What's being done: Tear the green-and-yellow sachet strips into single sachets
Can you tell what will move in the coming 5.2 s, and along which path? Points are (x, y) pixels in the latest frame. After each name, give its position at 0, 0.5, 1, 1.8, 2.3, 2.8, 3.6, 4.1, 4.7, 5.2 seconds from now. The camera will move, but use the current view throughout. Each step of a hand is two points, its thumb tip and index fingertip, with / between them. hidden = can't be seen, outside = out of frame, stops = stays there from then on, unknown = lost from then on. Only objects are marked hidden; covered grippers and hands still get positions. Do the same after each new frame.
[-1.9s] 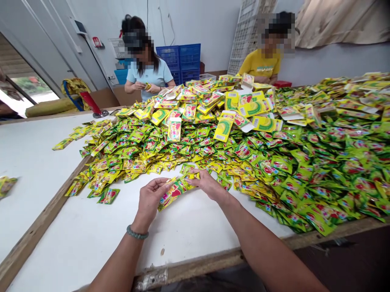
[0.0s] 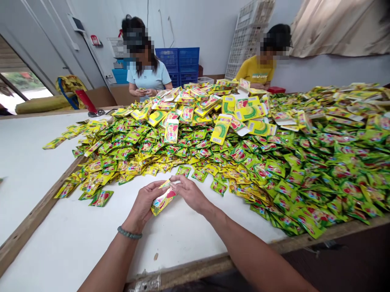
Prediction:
yellow watermelon-print carton: (163, 200) (90, 216) outside outside outside outside hidden hidden hidden hidden
yellow watermelon-print carton: (171, 131) (171, 131) (171, 131) (171, 131) (171, 131) (171, 131) (175, 140) (173, 194) (168, 187) (172, 189)
green sachet: hidden (193, 179) (187, 186) (189, 175) (182, 182) (182, 183) (186, 173) (187, 174) stops
yellow sachet: hidden hidden hidden (165, 173) (172, 184) (173, 184) (180, 175) (180, 175) (182, 178) hidden
right hand: (171, 185)/(168, 182) (193, 180)/(191, 172) (183, 187)/(186, 186) (187, 171)/(189, 171) (183, 178)/(182, 177) (181, 179)/(180, 175) (186, 173)/(184, 171) (189, 170)/(188, 168) (189, 173)/(190, 173) (186, 175)/(187, 173)

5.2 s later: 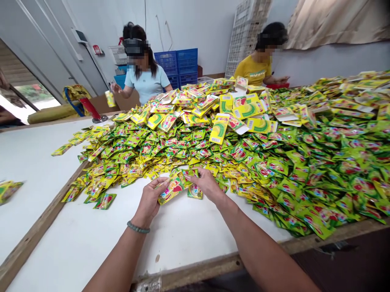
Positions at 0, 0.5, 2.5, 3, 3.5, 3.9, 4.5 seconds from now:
yellow watermelon-print carton: (195, 191) (195, 191) (194, 188) (170, 212) stops
yellow sachet: hidden hidden hidden (195, 169) (193, 171) (188, 177) (182, 180)

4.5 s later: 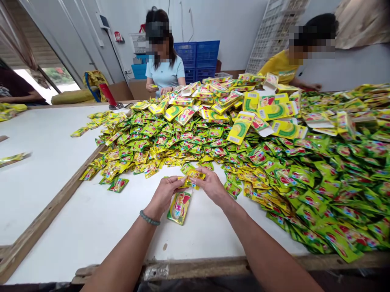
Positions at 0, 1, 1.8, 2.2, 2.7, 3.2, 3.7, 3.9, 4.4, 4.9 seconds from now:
yellow sachet: (196, 176) (198, 201) stops
yellow sachet: (183, 182) (181, 177) (175, 178) (184, 180) (189, 173) (196, 167) hidden hidden hidden hidden
green sachet: (190, 169) (190, 169) (196, 179) (190, 179) (195, 175) (202, 167) (224, 160) (220, 160) (219, 161) (206, 172)
yellow watermelon-print carton: (240, 128) (240, 128) (240, 128) (240, 128) (240, 128) (240, 128) (240, 128) (242, 127) (213, 136) (196, 189)
left hand: (188, 180)/(189, 181) (184, 179)/(179, 173) (178, 175)/(174, 176) (186, 175)/(184, 178) (192, 172)/(189, 170) (198, 162)/(194, 165) (226, 151)/(217, 150) (252, 127)/(233, 122) (223, 140)/(217, 140) (204, 193)/(200, 186)
right hand: (192, 179)/(191, 174) (201, 167)/(200, 169) (194, 178)/(197, 175) (187, 179)/(191, 177) (191, 175)/(191, 174) (204, 163)/(207, 168) (220, 155)/(218, 159) (220, 159)/(219, 157) (214, 158)/(214, 159) (201, 172)/(202, 173)

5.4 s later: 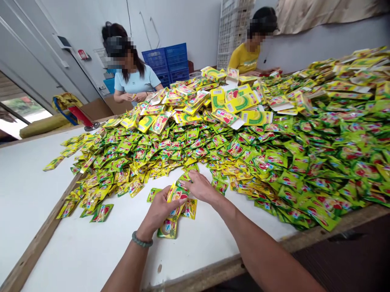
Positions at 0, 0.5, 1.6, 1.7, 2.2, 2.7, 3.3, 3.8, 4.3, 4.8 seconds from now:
yellow watermelon-print carton: (168, 225) (168, 225) (168, 225) (168, 225) (168, 225) (168, 225) (175, 217) (170, 207) (168, 206) (166, 206)
yellow sachet: (190, 208) (190, 208) (186, 209) (186, 203) (179, 186) (176, 183) (189, 175) (186, 184) (182, 183) (176, 186)
green sachet: (155, 195) (155, 195) (155, 195) (155, 195) (165, 187) (166, 187) (181, 178) (182, 191) (177, 190) hidden
yellow watermelon-print carton: (177, 200) (174, 201) outside outside outside hidden hidden hidden hidden hidden
right hand: (181, 181)/(186, 185) (180, 182)/(182, 184) (185, 214)/(185, 200) (184, 208)/(185, 196) (174, 190)/(174, 184) (174, 182)/(184, 183) (183, 176)/(185, 176) (183, 185)/(183, 184) (179, 182)/(179, 179) (175, 187)/(176, 188)

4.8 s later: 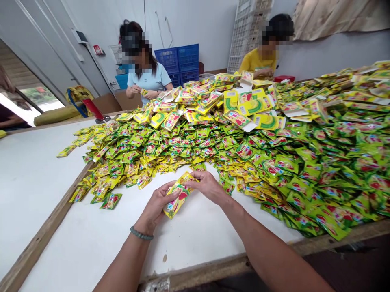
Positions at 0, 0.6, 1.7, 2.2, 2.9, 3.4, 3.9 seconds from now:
handful of green sachets: hidden hidden (301, 166) (225, 175) (196, 190) (190, 195) (191, 192)
right hand: (186, 181)/(186, 183) (183, 180)/(184, 192) (294, 172)/(307, 159) (214, 194)/(218, 179) (254, 174)/(243, 168) (204, 211)/(196, 205) (197, 201)/(196, 188)

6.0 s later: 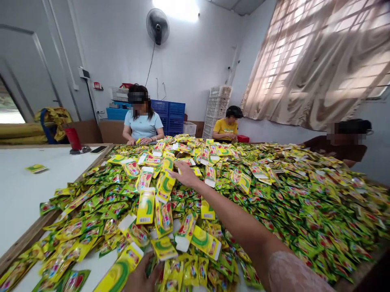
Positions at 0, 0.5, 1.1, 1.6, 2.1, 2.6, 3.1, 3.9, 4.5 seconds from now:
bunch of yellow cartons: (165, 185) (169, 232) stops
green sachet: hidden outside (195, 270) (192, 291) (180, 276) (168, 288) outside (192, 266) (177, 255)
yellow sachet: hidden hidden hidden hidden (149, 264) outside outside (182, 272) (172, 261)
yellow watermelon-print carton: hidden hidden hidden hidden hidden (158, 249) (158, 249) (159, 242) outside
right hand: (169, 173)/(171, 162) (156, 289)/(158, 280) (194, 266)/(192, 248) (196, 289)/(194, 272) (182, 281)/(184, 275) (172, 285)/(173, 280) (171, 290)/(168, 291) (197, 268)/(196, 267) (178, 252)/(185, 257)

